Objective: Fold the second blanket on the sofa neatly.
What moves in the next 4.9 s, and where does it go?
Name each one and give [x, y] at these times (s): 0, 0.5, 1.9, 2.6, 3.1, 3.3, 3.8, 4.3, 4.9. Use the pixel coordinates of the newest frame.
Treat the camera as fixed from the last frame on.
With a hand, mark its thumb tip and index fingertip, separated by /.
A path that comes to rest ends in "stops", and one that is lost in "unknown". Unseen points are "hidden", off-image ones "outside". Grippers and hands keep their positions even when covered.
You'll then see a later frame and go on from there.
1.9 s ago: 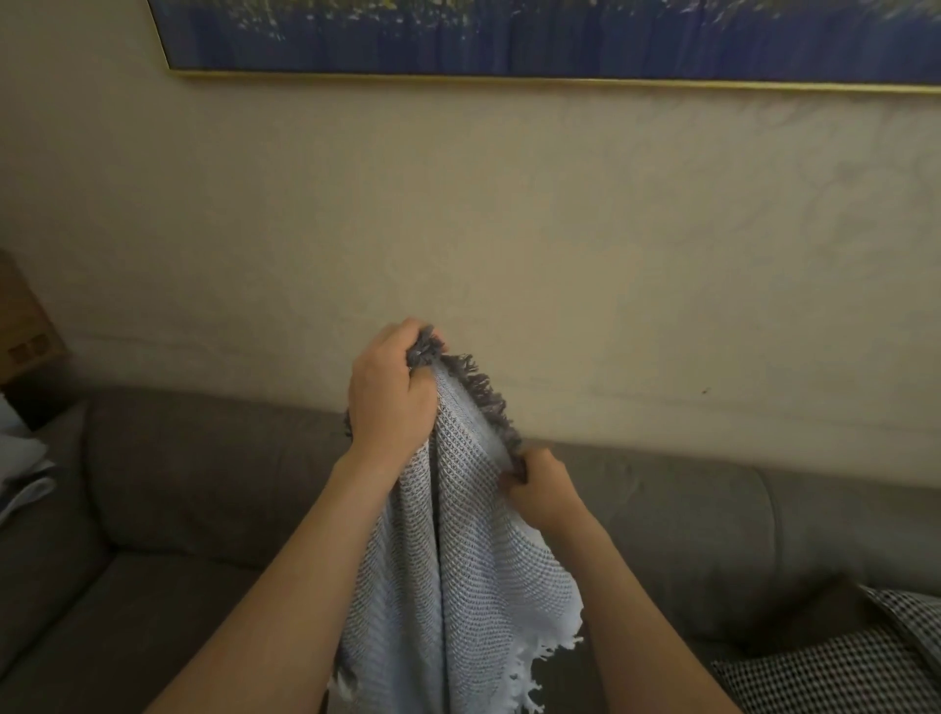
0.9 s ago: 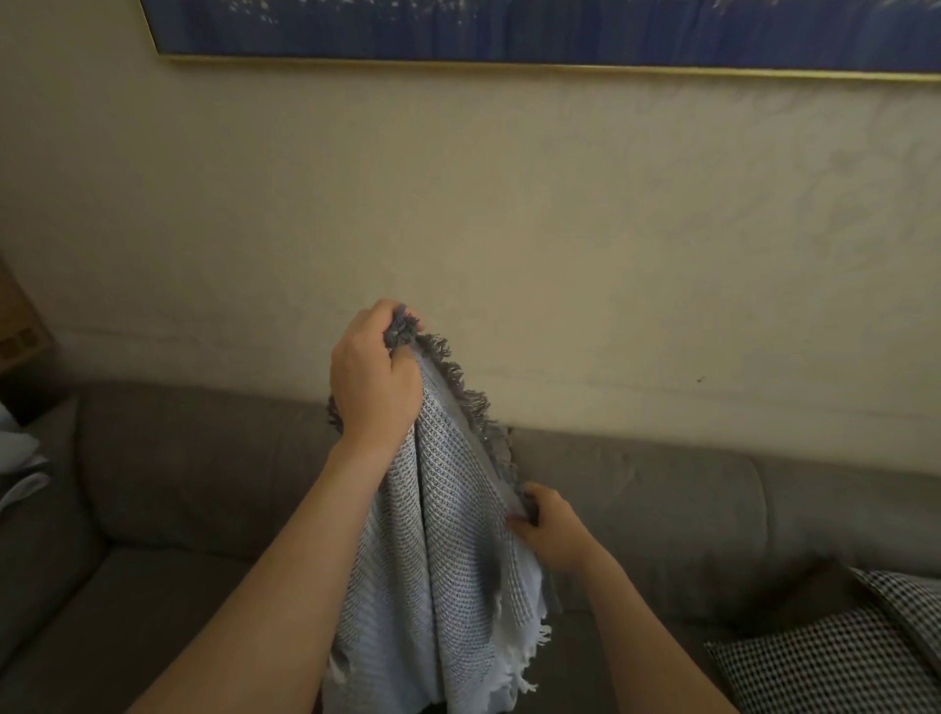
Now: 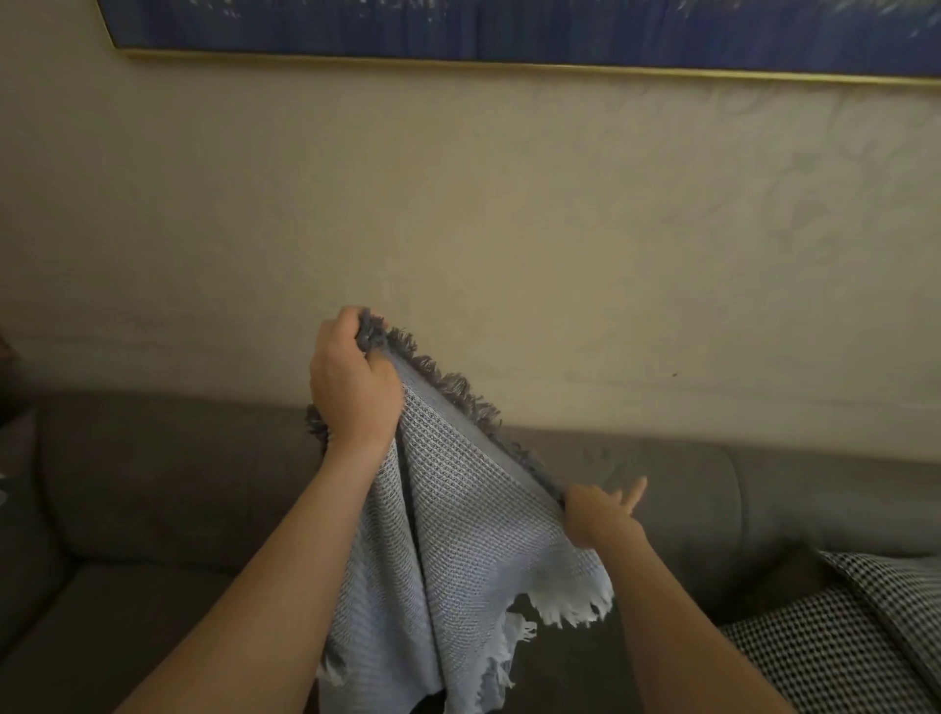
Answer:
grey fringed woven blanket: [448, 530] [475, 545] [492, 574] [478, 575] [481, 564] [484, 548] [478, 573] [437, 640] [471, 586]
left hand: [357, 348]/[375, 330] [395, 421]/[394, 425] [470, 504]/[452, 502] [507, 429]/[469, 440] [410, 472]/[438, 472] [402, 442]/[416, 431] [447, 408]/[454, 431] [449, 503]/[448, 511] [456, 495]/[455, 480]
right hand: [585, 515]/[572, 509] [522, 441]/[546, 456] [529, 406]/[566, 428] [475, 450]/[500, 443] [505, 420]/[527, 432] [518, 404]/[548, 428] [495, 434]/[502, 452] [451, 524]/[486, 518] [508, 428]/[539, 438]

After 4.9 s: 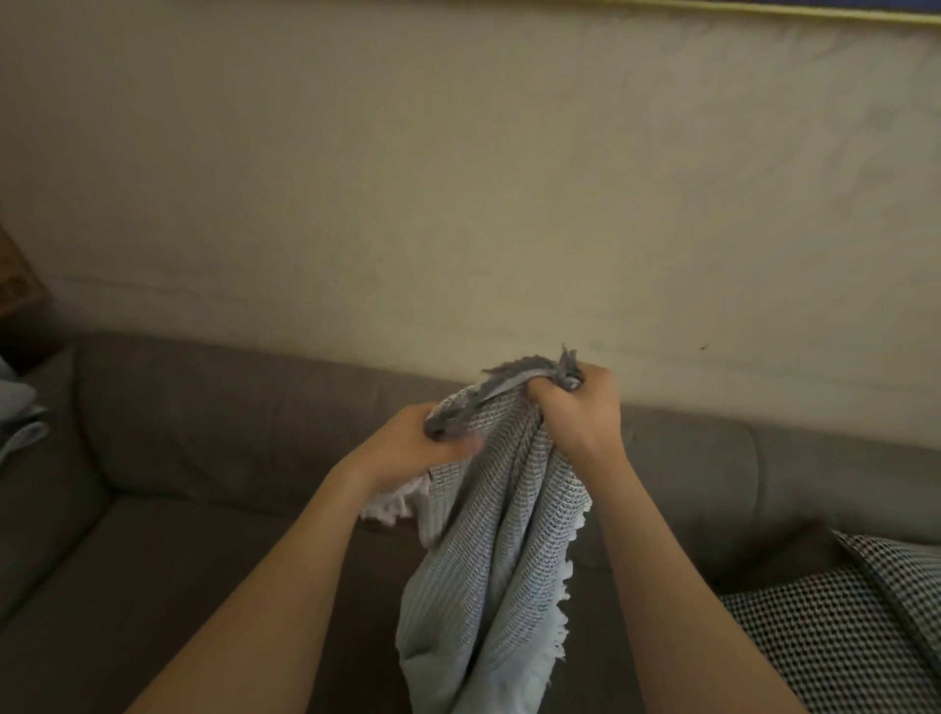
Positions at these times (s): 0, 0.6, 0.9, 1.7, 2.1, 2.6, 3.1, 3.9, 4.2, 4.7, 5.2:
grey fringed woven blanket: [493, 537] [483, 511] [459, 504] [480, 590] [493, 616] [482, 627] [493, 605] [473, 598] [473, 597] [461, 620] [461, 624]
left hand: [481, 451]/[480, 437] [427, 366]/[441, 352] [364, 348]/[376, 332] [404, 427]/[402, 463] [398, 469]/[408, 490] [484, 517]/[509, 466] [461, 482]/[460, 491] [404, 474]/[399, 497] [433, 470]/[416, 500] [473, 476]/[447, 494] [475, 502]/[499, 495]
right hand: [537, 388]/[570, 400] [568, 367]/[565, 355] [519, 417]/[515, 406] [551, 503]/[570, 500] [562, 472]/[576, 498] [497, 508]/[527, 520] [525, 537]/[560, 517] [541, 468]/[535, 490] [552, 458]/[558, 478] [483, 492]/[496, 510] [491, 484]/[489, 469]

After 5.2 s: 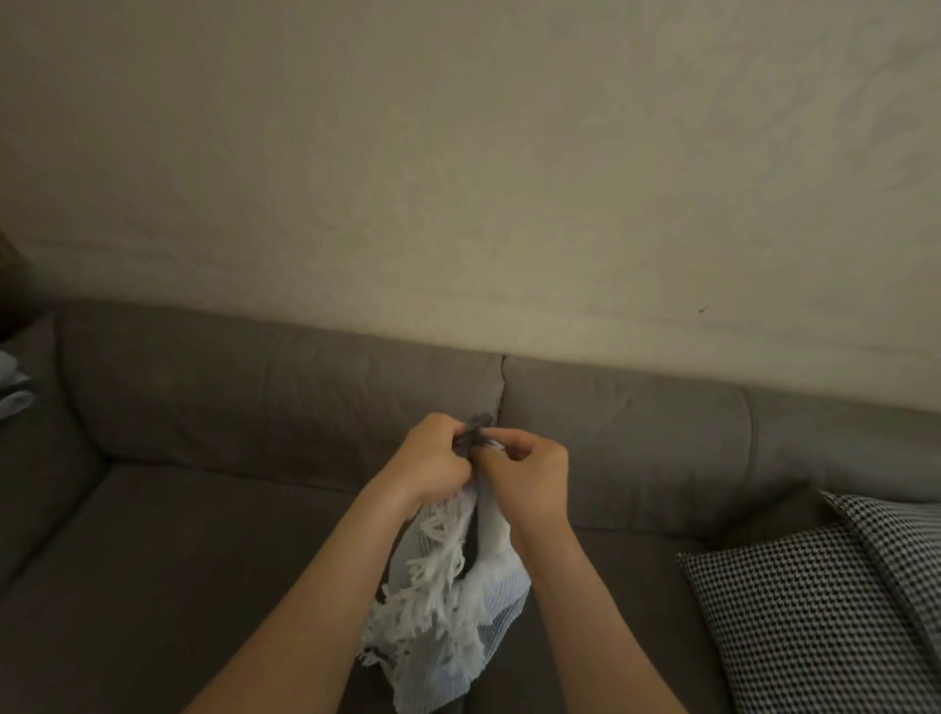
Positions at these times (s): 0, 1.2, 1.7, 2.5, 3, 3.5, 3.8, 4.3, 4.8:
grey fringed woven blanket: [448, 589] [464, 575] [512, 532] [463, 465] [471, 497] [491, 487] [480, 492] [469, 451] [469, 475]
left hand: [463, 469]/[488, 461] [476, 497]/[515, 440] [506, 481]/[490, 468] [472, 364]/[457, 332] [414, 369]/[421, 363] [387, 369]/[382, 361] [397, 351]/[404, 347] [381, 311]/[384, 273] [349, 305]/[358, 292]
right hand: [480, 451]/[477, 436] [510, 451]/[525, 430] [582, 387]/[619, 364] [606, 390]/[585, 356] [510, 408]/[547, 416] [577, 368]/[569, 340] [508, 461]/[525, 431] [527, 453]/[527, 427] [602, 367]/[594, 365]

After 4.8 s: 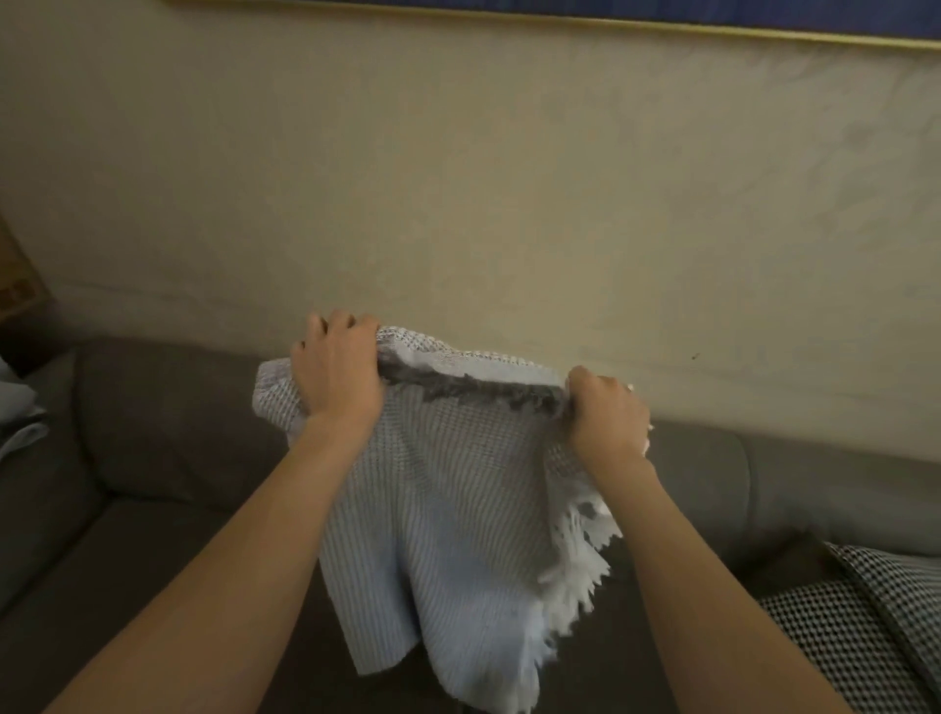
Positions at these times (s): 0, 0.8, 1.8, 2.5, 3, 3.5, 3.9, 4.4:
grey fringed woven blanket: [463, 508] [487, 537] [503, 527] [463, 477] [445, 466] [434, 475] [426, 495] [433, 483]
left hand: [357, 345]/[366, 334] [404, 432]/[405, 426] [450, 394]/[442, 410] [422, 324]/[452, 309] [423, 296]/[433, 280] [412, 309]/[418, 292] [407, 336]/[420, 321] [414, 343]/[429, 347]
right hand: [590, 407]/[581, 404] [559, 399]/[561, 414] [533, 390]/[560, 416] [548, 397]/[532, 366] [492, 359]/[506, 396] [446, 429]/[490, 426] [428, 461]/[462, 462] [454, 442]/[479, 457]

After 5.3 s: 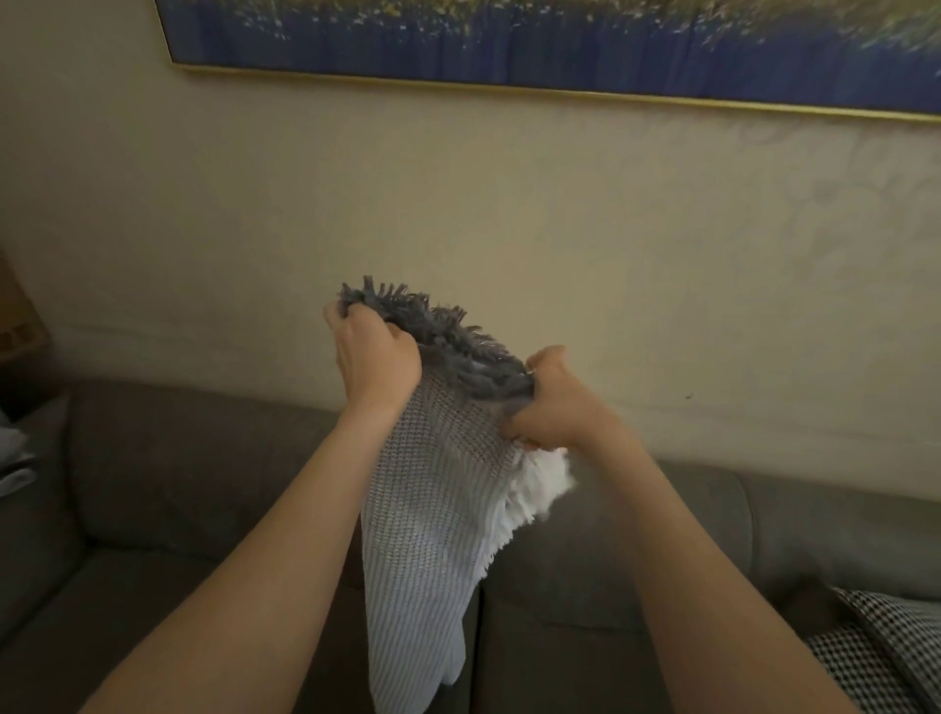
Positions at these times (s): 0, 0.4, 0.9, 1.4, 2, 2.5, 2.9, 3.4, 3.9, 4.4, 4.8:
grey fringed woven blanket: [438, 486] [448, 490] [491, 497] [495, 520] [451, 496] [492, 522] [503, 501] [514, 486] [521, 476] [444, 531] [444, 441]
left hand: [376, 323]/[382, 321] [420, 360]/[405, 332] [427, 359]/[408, 383] [420, 403]/[437, 405] [436, 343]/[427, 377] [459, 390]/[416, 388] [451, 375]/[442, 365] [458, 431]/[473, 422] [466, 463]/[478, 451] [452, 422]/[466, 428] [425, 420]/[405, 426]
right hand: [512, 429]/[530, 386] [541, 387]/[537, 384] [557, 371]/[557, 368] [564, 387]/[541, 370] [564, 403]/[540, 387] [480, 424]/[517, 414] [506, 384]/[506, 359] [569, 349]/[588, 355] [608, 343]/[631, 342] [454, 483]/[480, 440] [445, 483]/[461, 438]

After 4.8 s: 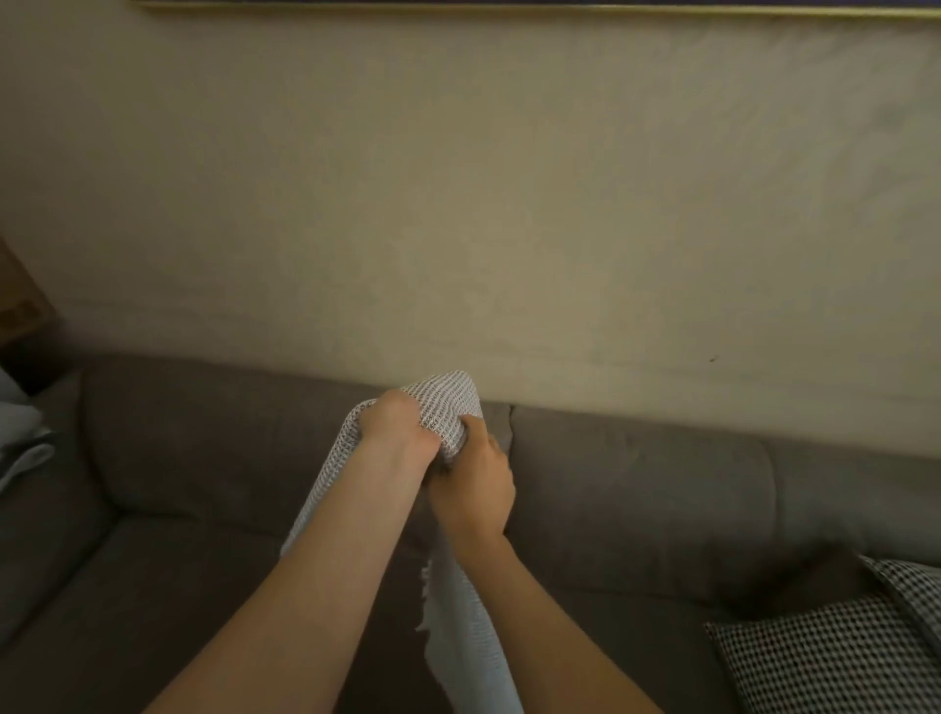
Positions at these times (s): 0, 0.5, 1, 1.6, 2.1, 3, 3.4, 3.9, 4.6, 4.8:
grey fringed woven blanket: [441, 420] [469, 482] [471, 567] [461, 548] [480, 517] [451, 508] [435, 484] [450, 500] [466, 516] [478, 522]
left hand: [420, 399]/[399, 404] [400, 447]/[403, 446] [476, 442]/[458, 415] [438, 409]/[457, 384] [413, 393]/[428, 358] [389, 381]/[416, 346] [380, 375]/[414, 345] [365, 386]/[343, 372] [336, 437]/[355, 410] [364, 471]/[350, 458]
right hand: [444, 464]/[461, 416] [517, 438]/[497, 388] [478, 412]/[472, 397] [503, 455]/[497, 458] [494, 450]/[490, 417] [496, 487]/[473, 477] [448, 530]/[451, 516] [516, 479]/[511, 474] [565, 509]/[555, 444] [565, 471]/[570, 463]

